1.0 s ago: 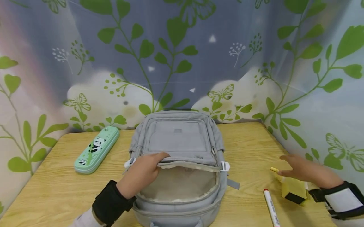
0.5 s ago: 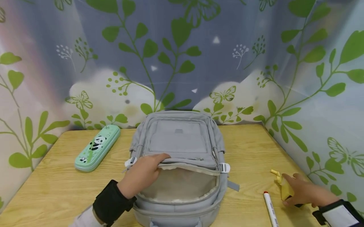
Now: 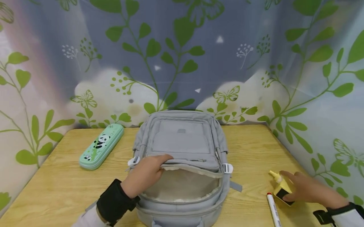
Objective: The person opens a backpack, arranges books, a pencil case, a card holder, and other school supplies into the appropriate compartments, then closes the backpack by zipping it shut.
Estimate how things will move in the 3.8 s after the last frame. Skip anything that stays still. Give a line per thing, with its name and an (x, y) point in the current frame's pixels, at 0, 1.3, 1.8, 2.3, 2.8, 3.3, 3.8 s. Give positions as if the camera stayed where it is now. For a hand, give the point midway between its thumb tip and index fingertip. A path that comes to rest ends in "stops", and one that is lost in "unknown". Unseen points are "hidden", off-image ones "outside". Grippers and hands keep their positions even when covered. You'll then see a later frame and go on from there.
left hand: (169, 159) (178, 140) (179, 142) (175, 137) (175, 144) (180, 155) (115, 135)

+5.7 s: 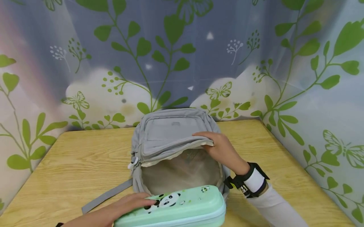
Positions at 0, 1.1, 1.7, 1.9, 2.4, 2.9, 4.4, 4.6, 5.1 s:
right hand: (196, 139) (196, 137) (196, 138) (197, 141) (200, 165) (186, 163) (178, 176) (178, 201) (178, 214)

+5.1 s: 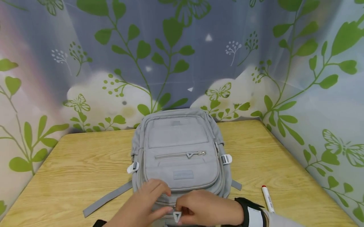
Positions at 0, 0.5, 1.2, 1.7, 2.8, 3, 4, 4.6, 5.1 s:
left hand: (173, 201) (174, 196) (173, 197) (173, 199) (169, 176) (172, 165) (183, 150) (184, 151) (188, 165)
right hand: (179, 215) (181, 207) (223, 188) (228, 155) (216, 140) (216, 146) (222, 164) (197, 201) (200, 197)

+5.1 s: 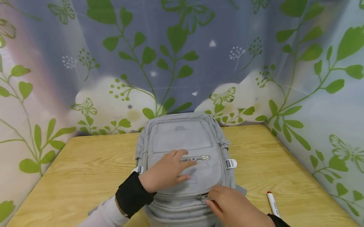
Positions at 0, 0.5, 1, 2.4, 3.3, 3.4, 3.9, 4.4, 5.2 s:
white marker with red cap: (274, 207) (274, 207) (274, 207) (274, 207) (274, 207) (274, 207) (274, 207) (245, 204) (153, 192)
left hand: (192, 169) (201, 201) (197, 201) (136, 181) (148, 156) (161, 160) (170, 158) (169, 159) (169, 149)
right hand: (204, 201) (205, 206) (204, 182) (203, 180) (204, 180) (204, 170) (234, 158) unknown

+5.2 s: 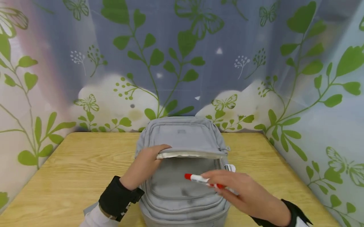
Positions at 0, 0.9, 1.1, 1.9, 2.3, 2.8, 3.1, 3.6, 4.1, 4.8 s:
left hand: (171, 151) (173, 150) (173, 151) (169, 174) (169, 177) (153, 152) (150, 157) (149, 172) (172, 203) (176, 211)
right hand: (211, 179) (172, 153) (173, 154) (196, 188) (188, 165) (185, 154) (184, 154) unknown

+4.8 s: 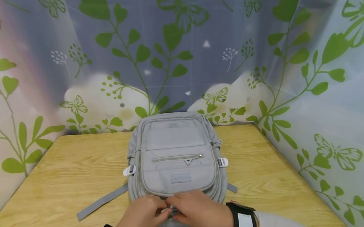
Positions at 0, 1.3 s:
left hand: (169, 209) (165, 187)
right hand: (171, 209) (219, 179)

